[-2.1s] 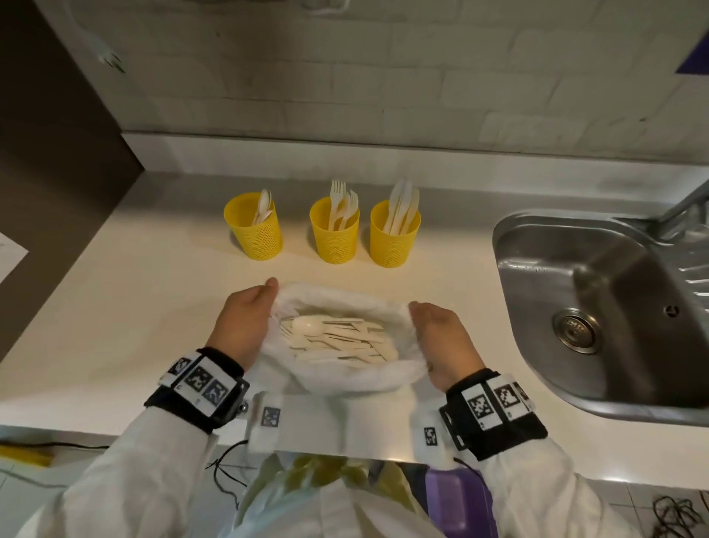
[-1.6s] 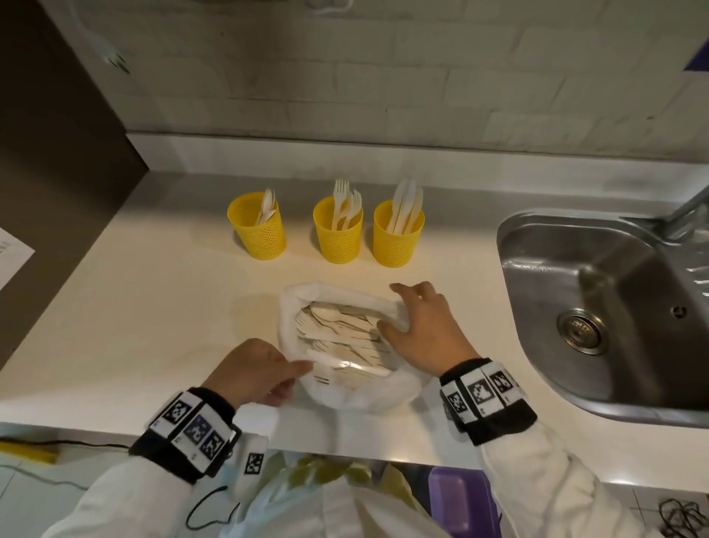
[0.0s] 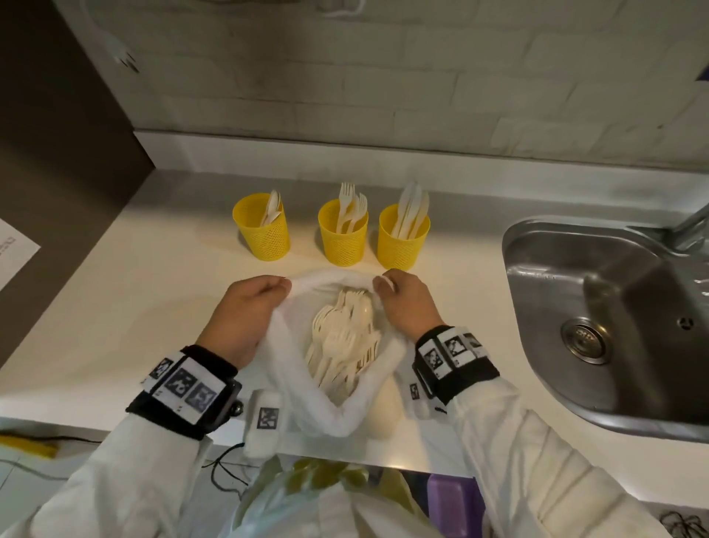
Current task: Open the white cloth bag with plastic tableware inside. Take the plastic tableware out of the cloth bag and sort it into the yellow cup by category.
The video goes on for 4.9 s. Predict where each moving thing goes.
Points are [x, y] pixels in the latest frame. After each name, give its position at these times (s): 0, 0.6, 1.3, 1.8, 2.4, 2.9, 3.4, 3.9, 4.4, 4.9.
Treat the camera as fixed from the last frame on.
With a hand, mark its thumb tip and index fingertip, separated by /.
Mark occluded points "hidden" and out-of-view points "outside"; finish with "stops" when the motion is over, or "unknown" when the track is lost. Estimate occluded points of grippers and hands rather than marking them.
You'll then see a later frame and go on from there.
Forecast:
white cloth bag: [336, 349] [327, 345] [331, 351] [338, 351] [343, 388] stops
left hand: [287, 284]/[296, 288] [279, 351]/[271, 337] [275, 378]/[289, 365] [275, 303]/[283, 332] [344, 363]/[312, 363] [340, 365]/[306, 331] [343, 358]/[309, 319] [342, 352]/[304, 305] [355, 347]/[310, 291] [334, 342]/[301, 290]
right hand: [379, 278]/[376, 290] [376, 356]/[381, 359] [395, 358]/[382, 353] [402, 315]/[395, 312] [345, 361]/[377, 381] [354, 352]/[369, 357] [355, 352]/[376, 334] [354, 342]/[366, 342] [360, 339]/[373, 327] [365, 340]/[376, 339]

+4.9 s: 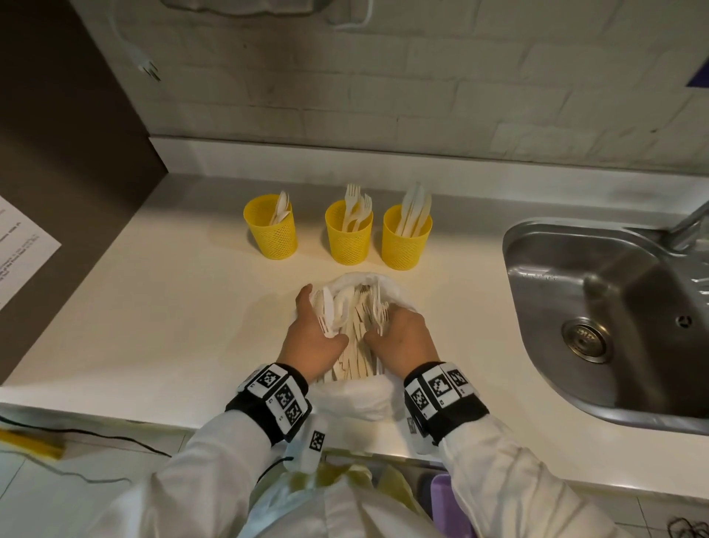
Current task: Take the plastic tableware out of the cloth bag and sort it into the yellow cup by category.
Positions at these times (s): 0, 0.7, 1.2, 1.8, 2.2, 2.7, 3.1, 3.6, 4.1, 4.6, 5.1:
bunch of mixed white plastic cutlery: [351, 324] [350, 318] [352, 317] [350, 316] [353, 312] [341, 296] [346, 265] [339, 251] [318, 230] [296, 209] [293, 202]
left hand: [341, 335]/[308, 285] [362, 339]/[335, 284] [361, 338]/[340, 287] [364, 334]/[343, 282] [377, 334]/[351, 277] [364, 308]/[332, 253] [369, 280]/[323, 213] [369, 273]/[321, 202] [341, 248]/[347, 242] [325, 225]/[320, 205] [324, 228]/[326, 212]
right hand: [370, 333]/[381, 332] [358, 307]/[351, 301] [372, 321]/[360, 325] [374, 301]/[365, 308] [371, 268]/[351, 266] [350, 298]/[353, 279] [321, 330]/[322, 295] [333, 289]/[334, 295] [296, 290]/[302, 286] [282, 274]/[278, 234] [298, 138]/[298, 102]

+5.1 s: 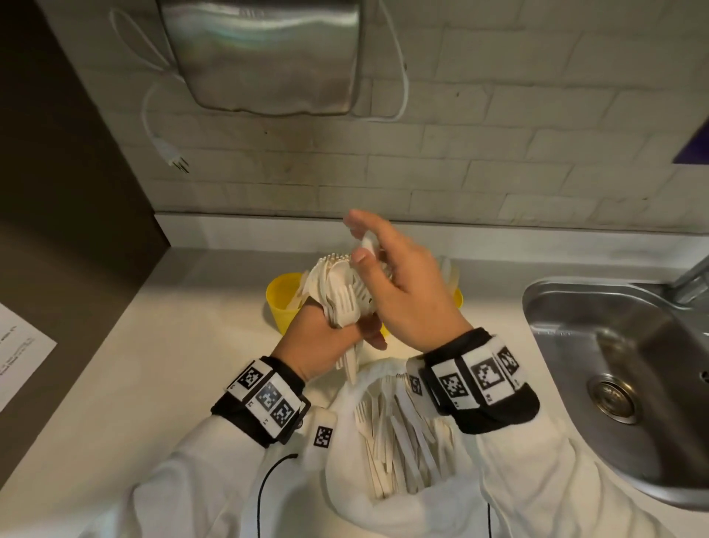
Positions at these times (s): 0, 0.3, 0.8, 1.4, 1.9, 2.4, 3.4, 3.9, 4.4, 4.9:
bunch of mixed white plastic cutlery: [340, 297] [340, 289] [335, 283] [341, 286] [320, 285] [317, 278] [318, 273] [309, 276] [307, 272] [316, 267]
bunch of white plastic forks: hidden hidden hidden hidden hidden hidden [359, 258] [361, 257] [417, 222] [383, 231]
left hand: [375, 324]/[377, 307] [373, 310]/[369, 305] [360, 304]/[366, 306] [375, 316]/[369, 318] [353, 310]/[349, 304] [352, 304]/[353, 287] [349, 293]/[354, 284] [347, 298]/[352, 298] [337, 291]/[336, 293] [345, 290]/[344, 286]
right hand: [363, 245]/[356, 207] [374, 232]/[356, 217] [360, 236]/[351, 205] [372, 248]/[352, 235] [363, 303]/[357, 280] [342, 279]/[338, 257] [362, 266]/[356, 286] [364, 274]/[339, 249] [405, 229]/[409, 225] [350, 245]/[350, 248]

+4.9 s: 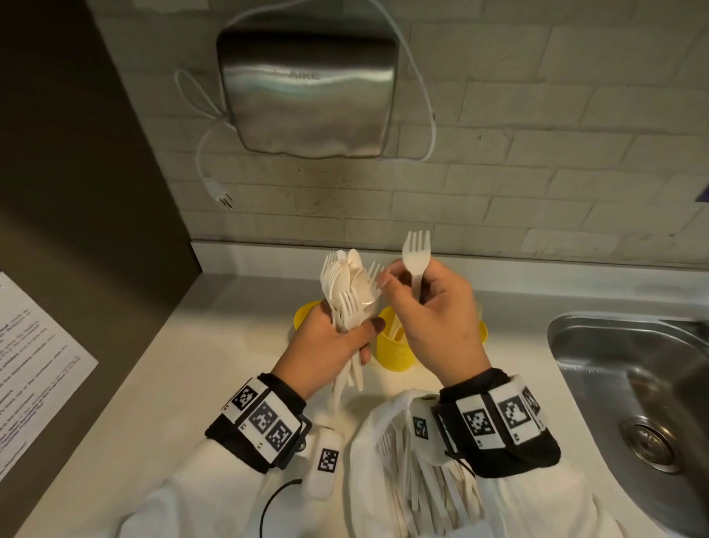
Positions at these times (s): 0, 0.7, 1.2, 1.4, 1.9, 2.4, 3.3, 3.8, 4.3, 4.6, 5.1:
bunch of mixed white plastic cutlery: [349, 297] [349, 299] [341, 290] [348, 290] [352, 296] [352, 300] [364, 318] [357, 310] [353, 308] [352, 310] [347, 317]
bunch of white plastic forks: [417, 266] [438, 254] [442, 280] [412, 288] [423, 296] [455, 284] [415, 301] [424, 298] [412, 296] [410, 296] [425, 296]
left hand: [376, 320]/[375, 316] [375, 324]/[364, 327] [369, 315]/[352, 320] [375, 317]/[368, 293] [392, 331]/[381, 311] [382, 307]/[371, 335] [391, 339]/[393, 325] [379, 324]/[380, 338] [379, 319]/[385, 315] [377, 321]/[379, 314] [371, 322]/[372, 323]
right hand: [385, 279]/[384, 282] [426, 250]/[399, 262] [434, 272]/[417, 270] [373, 296]/[377, 286] [394, 306]/[404, 326] [431, 289]/[430, 296] [390, 306]/[406, 334] [402, 301]/[410, 318] [389, 299]/[379, 309] [387, 300]/[380, 306] [410, 285]/[400, 287]

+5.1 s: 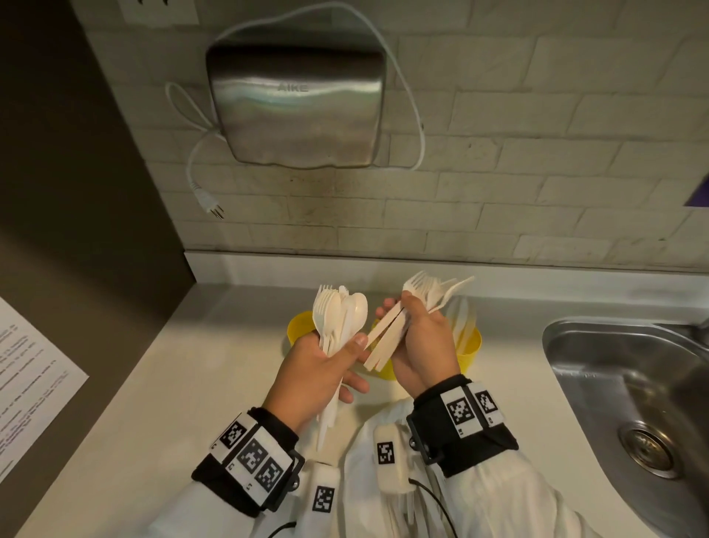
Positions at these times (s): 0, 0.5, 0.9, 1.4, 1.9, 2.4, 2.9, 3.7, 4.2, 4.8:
bunch of mixed white plastic cutlery: [338, 327] [333, 327] [337, 321] [340, 309] [359, 329] [357, 323] [368, 327] [360, 323] [358, 318] [325, 308]
bunch of white plastic forks: [417, 305] [421, 285] [427, 286] [435, 293] [435, 276] [441, 277] [442, 277] [429, 276] [448, 267] [461, 276]
left hand: [362, 333]/[364, 333] [361, 326]/[367, 333] [365, 318]/[373, 321] [364, 316]/[373, 320] [386, 347]/[382, 365] [380, 342]/[369, 364] [393, 345]/[380, 358] [407, 351]/[412, 364] [396, 339]/[379, 362] [353, 302]/[365, 313]
right hand: [402, 293]/[391, 296] [389, 278]/[391, 291] [389, 273]/[383, 304] [394, 277]/[394, 305] [392, 299]/[384, 298] [394, 286]/[386, 290] [399, 275]/[396, 293] [385, 295]/[385, 307] [405, 258]/[410, 278] [433, 260]/[422, 252]

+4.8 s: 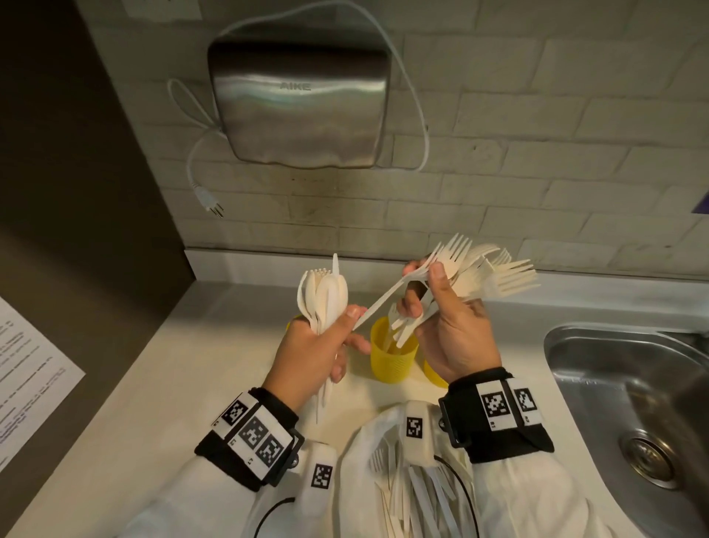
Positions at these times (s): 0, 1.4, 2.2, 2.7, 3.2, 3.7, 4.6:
bunch of mixed white plastic cutlery: [323, 311] [324, 338] [318, 341] [295, 323] [307, 319] [309, 315] [329, 321]
bunch of white plastic forks: [463, 282] [391, 312] [403, 319] [493, 291] [401, 316] [383, 321] [387, 338]
left hand: [352, 306]/[364, 316] [360, 333]/[378, 330] [352, 337]/[370, 333] [323, 307]/[320, 337] [344, 317]/[330, 337] [347, 315]/[333, 330] [369, 341]/[352, 348]
right hand: [434, 265]/[423, 256] [347, 314]/[361, 339] [361, 308]/[368, 330] [453, 258]/[438, 294] [376, 314]/[394, 320] [368, 326]/[393, 317] [360, 291]/[354, 285]

